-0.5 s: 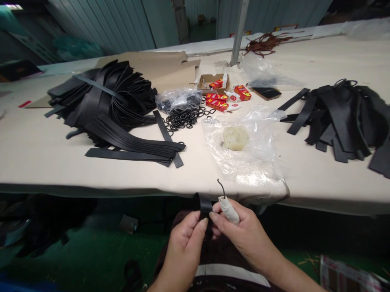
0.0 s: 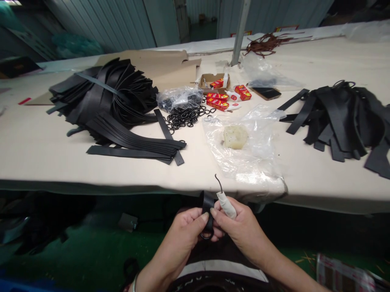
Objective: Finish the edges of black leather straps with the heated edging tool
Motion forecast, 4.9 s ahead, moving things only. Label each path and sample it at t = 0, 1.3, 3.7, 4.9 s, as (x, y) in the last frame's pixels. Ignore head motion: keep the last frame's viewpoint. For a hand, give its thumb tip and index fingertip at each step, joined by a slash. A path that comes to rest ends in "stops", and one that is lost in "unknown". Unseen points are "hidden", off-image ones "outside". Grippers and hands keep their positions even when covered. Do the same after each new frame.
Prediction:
white-handled edging tool: (227, 205) (218, 253) (265, 128) (282, 173)
black leather strap: (208, 206) (209, 203) (204, 165) (216, 183)
left hand: (213, 213)/(223, 222) (208, 216)/(216, 211) (208, 170)/(214, 172) (213, 201)/(226, 192)
right hand: (209, 208)/(216, 214) (230, 232)/(212, 223) (250, 126)/(249, 131) (269, 166)/(252, 176)

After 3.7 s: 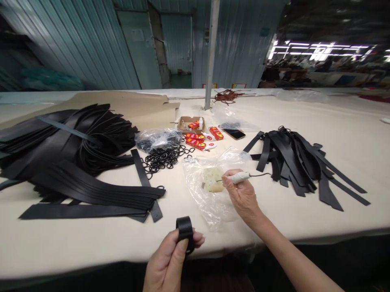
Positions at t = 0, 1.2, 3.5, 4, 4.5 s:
white-handled edging tool: (239, 177) (262, 242) (310, 162) (207, 181) (164, 187)
black leather strap: (185, 229) (200, 255) (285, 180) hidden hidden
left hand: (189, 238)/(196, 235) (197, 285)/(211, 271) unknown
right hand: (226, 176)/(227, 178) (249, 234)/(236, 246) (294, 162)/(296, 166) (196, 187)/(200, 192) (160, 195)/(164, 193)

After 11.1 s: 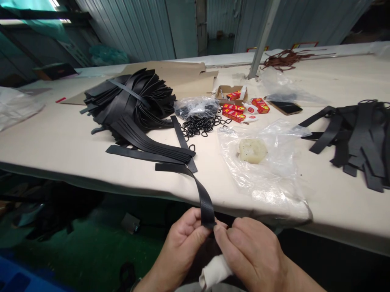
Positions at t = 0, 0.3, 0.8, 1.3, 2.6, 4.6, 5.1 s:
white-handled edging tool: (216, 271) (219, 275) (232, 205) (225, 206) (225, 200) (301, 141) (306, 142)
black leather strap: (200, 187) (204, 185) (205, 180) (203, 180) (202, 177) (203, 151) (205, 151)
left hand: (213, 223)/(217, 220) (213, 224)/(218, 219) (214, 218)/(219, 219) (212, 219)/(220, 223) (214, 216)/(222, 220) (213, 180)/(216, 172) (213, 179)/(223, 167)
right hand: (229, 245)/(213, 233) (233, 249)/(216, 238) (215, 206)/(216, 219) (210, 211)/(215, 221) (207, 206)/(215, 214) (283, 137)/(275, 143) (294, 133)/(284, 143)

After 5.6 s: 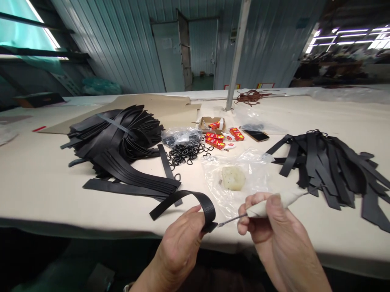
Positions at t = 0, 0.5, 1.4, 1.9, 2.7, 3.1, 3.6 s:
white-handled edging tool: (271, 204) (258, 210) (231, 201) (236, 213) (226, 252) (242, 251) (239, 255)
black leather strap: (194, 195) (197, 197) (198, 202) (194, 198) (207, 213) (213, 207) (212, 208)
left hand: (197, 228)/(211, 216) (202, 236)/(215, 223) (203, 236)/(210, 253) (203, 235)/(210, 245) (219, 271)/(220, 284) (220, 262)/(228, 258) (221, 266)/(222, 254)
right hand: (272, 194)/(251, 203) (257, 198)/(242, 207) (219, 195)/(219, 209) (224, 210)/(221, 222) (216, 257)/(223, 272) (227, 250)/(229, 266) (226, 256)/(226, 267)

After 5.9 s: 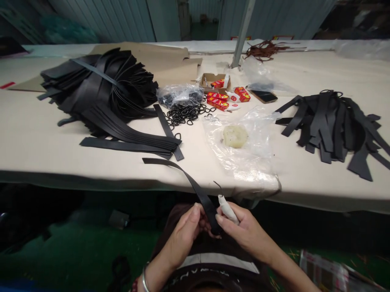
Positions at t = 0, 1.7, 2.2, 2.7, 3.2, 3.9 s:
white-handled edging tool: (228, 209) (246, 115) (172, 127) (171, 122) (178, 122) (180, 131)
black leather strap: hidden hidden (174, 143) (177, 148) (188, 161) (146, 133)
right hand: (216, 216)/(219, 222) (229, 114)/(230, 122) (169, 132)/(174, 133) (167, 125)/(171, 127) (172, 134)/(182, 134) (178, 135)/(182, 135)

